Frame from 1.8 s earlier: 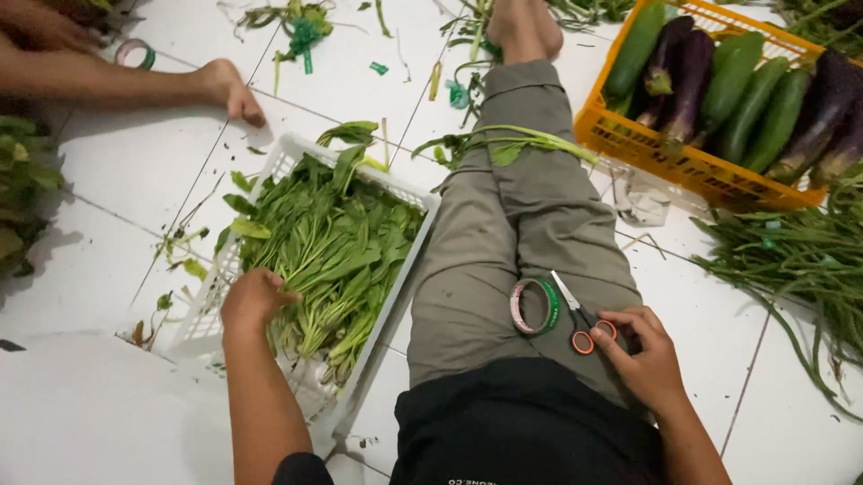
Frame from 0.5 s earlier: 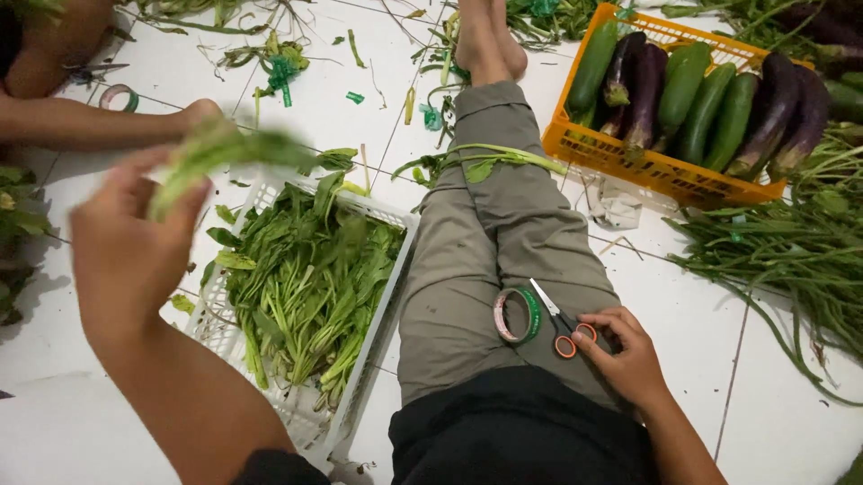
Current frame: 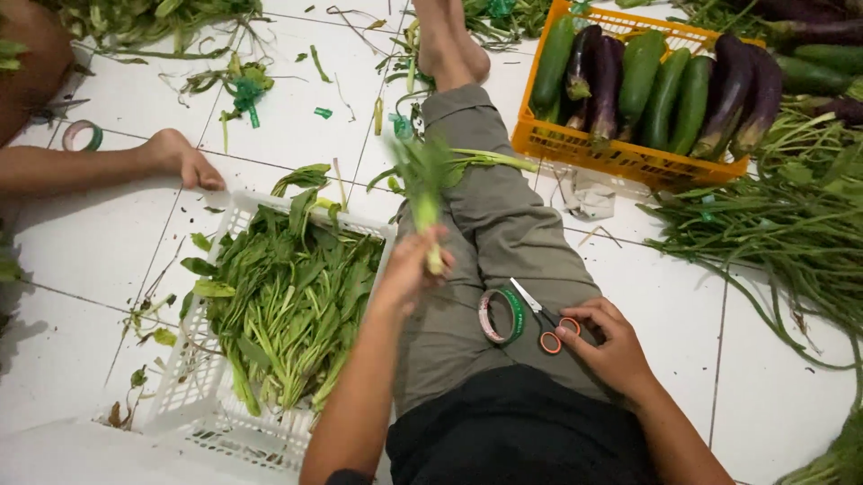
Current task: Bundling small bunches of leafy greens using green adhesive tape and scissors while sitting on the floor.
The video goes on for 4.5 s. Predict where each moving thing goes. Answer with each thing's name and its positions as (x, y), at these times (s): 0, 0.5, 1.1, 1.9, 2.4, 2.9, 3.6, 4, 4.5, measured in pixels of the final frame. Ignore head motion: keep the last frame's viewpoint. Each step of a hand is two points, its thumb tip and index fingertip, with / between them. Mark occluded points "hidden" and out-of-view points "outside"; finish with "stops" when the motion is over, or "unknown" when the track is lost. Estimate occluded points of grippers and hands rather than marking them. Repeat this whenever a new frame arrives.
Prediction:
small bunch of leafy greens: (423, 189) (443, 216) (430, 213) (425, 219) (422, 218) (423, 218) (420, 222) (444, 244) (398, 244)
roll of green tape: (500, 315) (500, 315) (500, 315) (556, 306) (513, 145) (538, 131) (710, 142) outside (699, 224)
orange and black scissors: (545, 318) (545, 318) hidden hidden (550, 173) hidden hidden hidden hidden
long loose leafy stalk: (472, 159) (472, 159) (472, 159) (472, 159) (461, 150) (479, 124) (616, 118) (747, 112) (647, 219)
left hand: (424, 227)/(440, 235) (459, 269)/(471, 261) (454, 260)/(458, 266) (444, 264)/(448, 272) (446, 265)/(452, 271) (444, 264)/(452, 270) (436, 266)/(444, 277) (460, 285)/(469, 301) (428, 294)/(446, 301)
right hand: (556, 334)/(561, 315) (560, 332)/(568, 313) (519, 315)/(524, 293) (577, 293)/(571, 276) (520, 154)/(526, 117) (543, 124)/(531, 109) (424, 47)/outside outside (704, 220)/(699, 192)

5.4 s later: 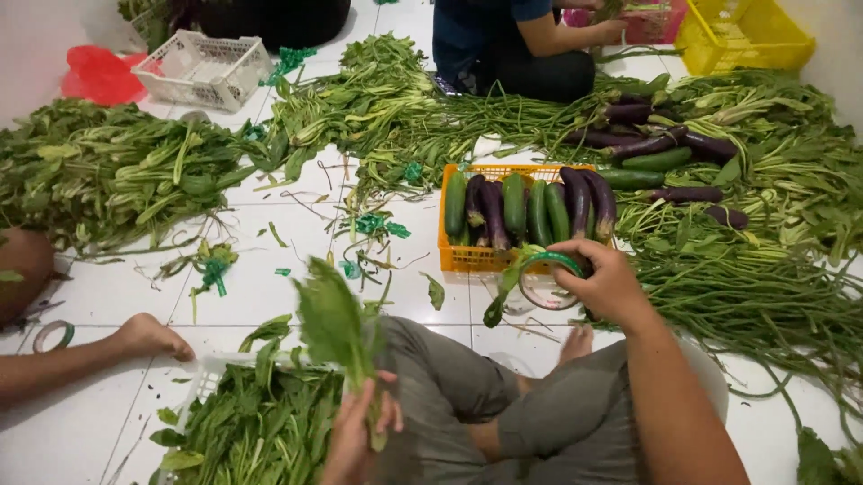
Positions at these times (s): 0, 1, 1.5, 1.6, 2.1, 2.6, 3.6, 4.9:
small bunch of leafy greens: (343, 337) (404, 358) (393, 346) (390, 344) (392, 346) (402, 351) (385, 333) (397, 332)
roll of green tape: (552, 280) (527, 320) (529, 329) stops
orange and black scissors: hidden (562, 382) (569, 406) (564, 403) (524, 405) (510, 407) (527, 405) (527, 405)
long loose leafy stalk: (510, 276) (474, 326) stops
left hand: (366, 380)/(397, 377) (421, 396)/(433, 401) (411, 379)/(422, 383) (410, 377)/(421, 381) (410, 379)/(422, 384) (419, 385)/(431, 389) (400, 363)/(414, 364) (404, 367)/(426, 363)
right hand: (557, 273)/(552, 252) (523, 337)/(517, 329) (557, 368)/(539, 348) (557, 364)/(537, 345) (515, 376)/(502, 350) (503, 366)/(505, 349) (522, 353)/(532, 347) (506, 347)/(507, 342)

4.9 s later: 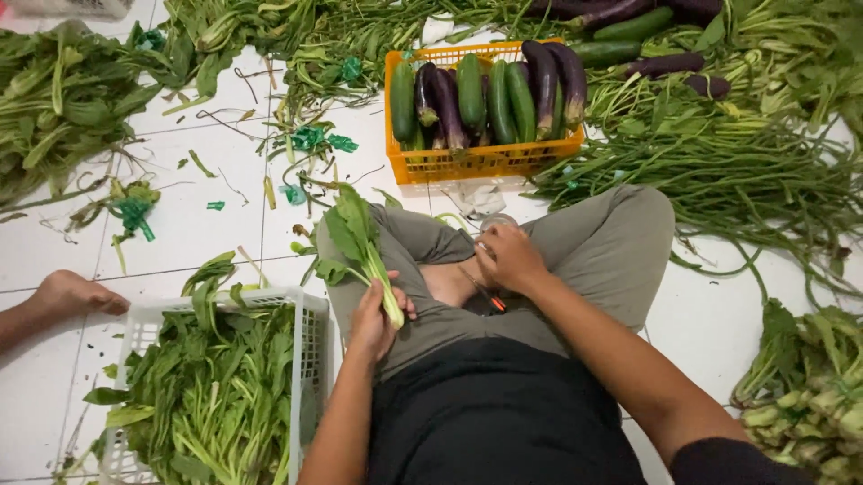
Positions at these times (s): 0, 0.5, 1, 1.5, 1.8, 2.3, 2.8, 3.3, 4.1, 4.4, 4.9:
small bunch of leafy greens: (361, 245) (365, 256) (463, 227) (473, 238) (472, 230) stops
roll of green tape: (498, 226) (501, 240) (505, 253) (496, 274) (491, 275) (485, 276) (483, 279) (493, 285) (495, 299) (495, 293) (457, 263)
left hand: (371, 279)/(395, 273) (378, 282)/(400, 279) (447, 268)/(433, 249) (475, 272)/(459, 242) (481, 274)/(484, 263) (476, 273)/(483, 259) (473, 274)/(472, 264) (477, 279)/(481, 269) (501, 309)/(504, 285) (491, 294)/(495, 276) (429, 256)/(435, 247)
right hand: (477, 249)/(477, 245) (482, 238)/(488, 238) (520, 268)/(526, 242) (509, 288)/(515, 292) (506, 278)/(505, 283) (500, 276)/(508, 283) (505, 283)/(496, 277) (513, 294)/(510, 288) (508, 303)/(509, 303) (510, 292)/(504, 287) (487, 304)/(479, 283)

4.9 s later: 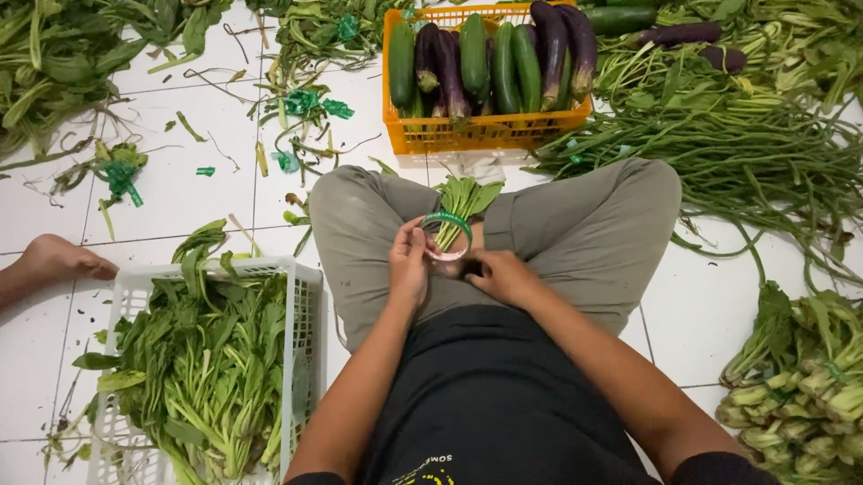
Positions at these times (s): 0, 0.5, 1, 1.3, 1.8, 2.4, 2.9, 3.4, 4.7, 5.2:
roll of green tape: (445, 236) (439, 234) (472, 250) (473, 259) (479, 259) (475, 268) (475, 267) (479, 265) (480, 248) (477, 244)
orange and black scissors: hidden (536, 233) (620, 209) stops
left hand: (416, 227)/(423, 219) (409, 226)/(418, 216) (467, 254)/(463, 236) (476, 266)/(474, 245) (479, 267)/(470, 237) (479, 271)/(478, 256) (480, 268)/(481, 256) (478, 260)/(478, 249) (473, 250)/(465, 253) (468, 252)/(459, 250)
right hand: (475, 278)/(467, 257) (549, 232)/(555, 232) (526, 258)/(533, 232) (487, 266)/(486, 248) (499, 266)/(494, 259) (494, 276)/(494, 277) (492, 278)/(497, 280) (492, 279)/(492, 276) (485, 272)/(481, 253) (483, 271)/(479, 260)

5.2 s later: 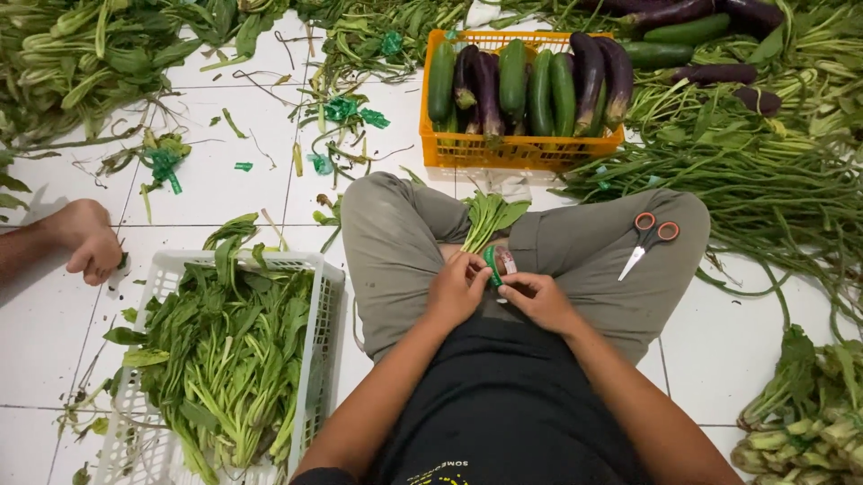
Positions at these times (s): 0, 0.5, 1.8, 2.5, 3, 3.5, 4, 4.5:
roll of green tape: (499, 265) (500, 270) (502, 294) (500, 293) (503, 294) (501, 295) (505, 273) (505, 273)
orange and black scissors: (646, 241) (646, 241) (634, 248) (605, 265) (552, 290) (542, 287) (581, 275) (632, 255)
cut strip of green tape: hidden hidden hidden hidden hidden hidden (470, 238) (478, 255)
left hand: (490, 273)/(481, 270) (483, 269)/(481, 274) (496, 268)/(491, 270) (489, 264)/(485, 272) (496, 268)/(488, 273) (500, 265)/(492, 270) (457, 236)/(463, 243) (433, 238)/(475, 251)
right hand: (502, 292)/(500, 282) (505, 291)/(501, 290) (661, 246)/(645, 233) (633, 279)/(606, 259) (573, 309)/(559, 286) (561, 304)/(556, 291) (596, 304)/(610, 279) (648, 278)/(658, 267)

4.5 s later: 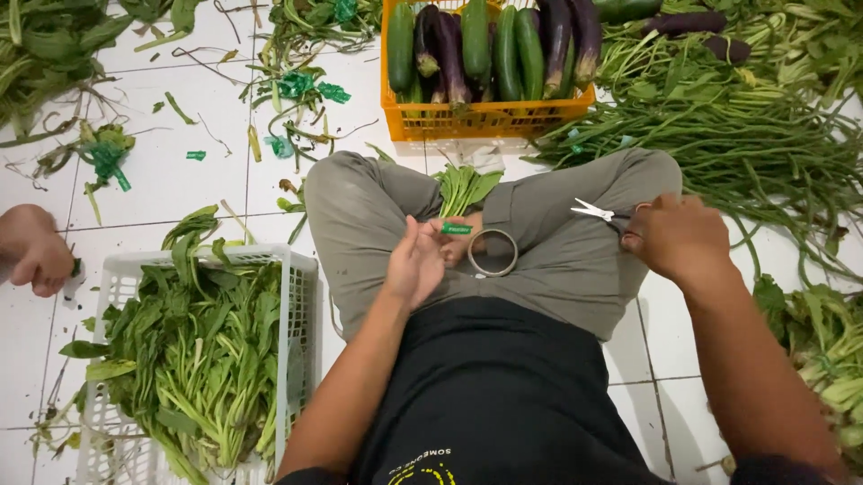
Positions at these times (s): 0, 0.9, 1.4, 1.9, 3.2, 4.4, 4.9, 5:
small bunch of leafy greens: (461, 191) (461, 191) (461, 191) (461, 191) (458, 195) (468, 203) (475, 206) (477, 208)
cut strip of green tape: (456, 229) (446, 244) (444, 247) (439, 235) (480, 236) (476, 243) stops
left hand: (407, 215)/(452, 225) (392, 226)/(434, 245) (394, 227)/(434, 246) (382, 220)/(427, 237) (449, 235)/(427, 217) (448, 225)/(460, 232) (467, 236)/(472, 228) (462, 234)/(470, 230)

